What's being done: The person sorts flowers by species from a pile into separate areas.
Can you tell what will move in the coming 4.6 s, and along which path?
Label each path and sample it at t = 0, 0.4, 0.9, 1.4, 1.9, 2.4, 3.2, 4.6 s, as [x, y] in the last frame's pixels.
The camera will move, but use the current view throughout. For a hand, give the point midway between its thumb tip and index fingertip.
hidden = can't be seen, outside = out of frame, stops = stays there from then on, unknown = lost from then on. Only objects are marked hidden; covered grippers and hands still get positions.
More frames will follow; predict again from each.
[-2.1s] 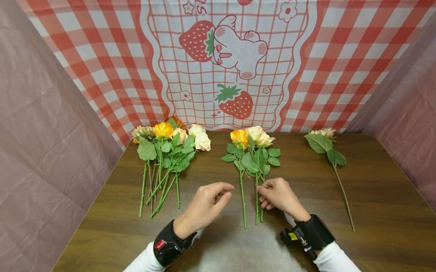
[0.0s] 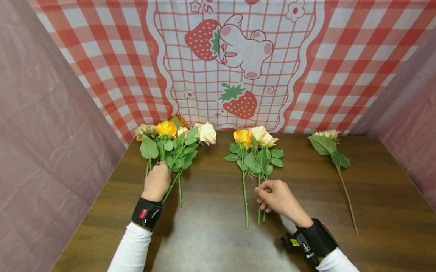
pale peach rose: [183, 157] [188, 144] [223, 145] [244, 159] [243, 157] [258, 153] [266, 163] [273, 168]
left hand: [170, 170] [178, 166] [219, 177] [243, 194] [245, 195] [237, 187] [237, 187] [210, 175]
right hand: [259, 193] [258, 193] [246, 197] [236, 207] [238, 204] [255, 190] [270, 189] [276, 184]

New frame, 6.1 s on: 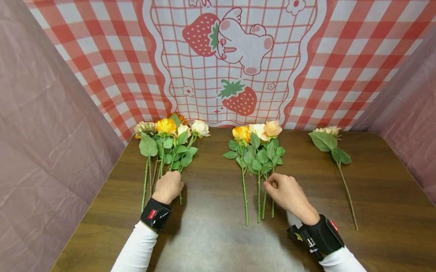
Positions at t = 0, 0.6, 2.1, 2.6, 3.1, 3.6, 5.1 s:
cream peach rose: [179, 165] [175, 157] [166, 148] [179, 136] [218, 142] [235, 154] [266, 163]
left hand: [183, 184] [177, 177] [171, 172] [185, 165] [225, 184] [241, 198] [238, 191]
right hand: [268, 184] [268, 185] [267, 186] [263, 186] [246, 194] [239, 205] [268, 193]

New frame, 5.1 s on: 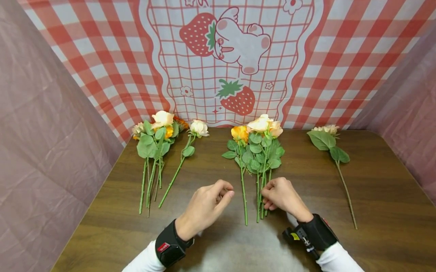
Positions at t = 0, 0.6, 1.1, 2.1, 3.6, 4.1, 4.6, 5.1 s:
white rose: [182, 162] [182, 162] [182, 162] [191, 158] [246, 156] [260, 160] [255, 166] [251, 170]
left hand: [236, 191] [200, 168] [176, 178] [184, 185] [243, 200] [242, 198] [243, 201] [244, 205]
right hand: [267, 193] [268, 187] [263, 189] [263, 189] [245, 192] [262, 187] [259, 188] [253, 194]

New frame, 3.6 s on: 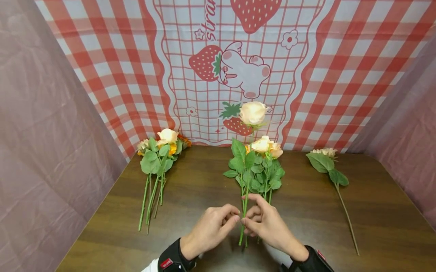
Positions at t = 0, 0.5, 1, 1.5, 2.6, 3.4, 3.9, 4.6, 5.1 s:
white rose: [247, 172] [261, 177] [255, 182] [252, 187] stops
large peach rose: [158, 176] [158, 176] [158, 176] [158, 176] [158, 176] [158, 173] [158, 170] [170, 144] [211, 153]
left hand: [244, 216] [243, 214] [243, 217] [245, 221] [217, 193] [159, 185] [157, 187] [174, 170] [210, 188]
right hand: [245, 208] [262, 204] [260, 205] [254, 211] [255, 208] [250, 211] [251, 211] [250, 213] [246, 213]

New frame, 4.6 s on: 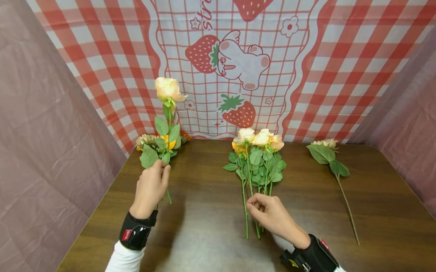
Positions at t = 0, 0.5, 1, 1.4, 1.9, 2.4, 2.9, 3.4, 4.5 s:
large peach rose: [168, 140] [209, 148] [235, 175] [238, 176] [265, 166] [263, 172] stops
left hand: [173, 165] [210, 183] [240, 209] [244, 208] [241, 203] [242, 206] [243, 208] [242, 210] [165, 179]
right hand: [250, 207] [246, 207] [238, 213] [239, 217] [261, 205] [269, 202] [274, 200] [274, 205] [268, 198]

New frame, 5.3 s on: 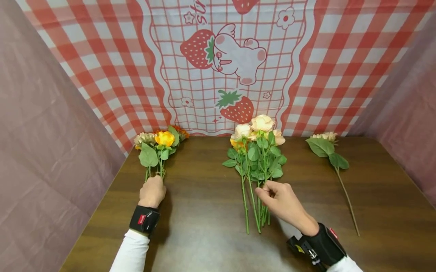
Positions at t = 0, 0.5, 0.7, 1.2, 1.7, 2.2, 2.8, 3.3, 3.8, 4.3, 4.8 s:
short-stemmed orange rose: [161, 159] [161, 158] [161, 153] [188, 138] [237, 149] [246, 163] [235, 162] [221, 158] [226, 162] stops
left hand: [165, 186] [166, 186] [168, 184] [188, 171] [232, 194] [245, 212] [239, 211] [225, 193] [226, 193] [214, 184] [175, 177]
right hand: [266, 194] [265, 195] [265, 195] [264, 195] [248, 196] [246, 205] [242, 204] [240, 210] stops

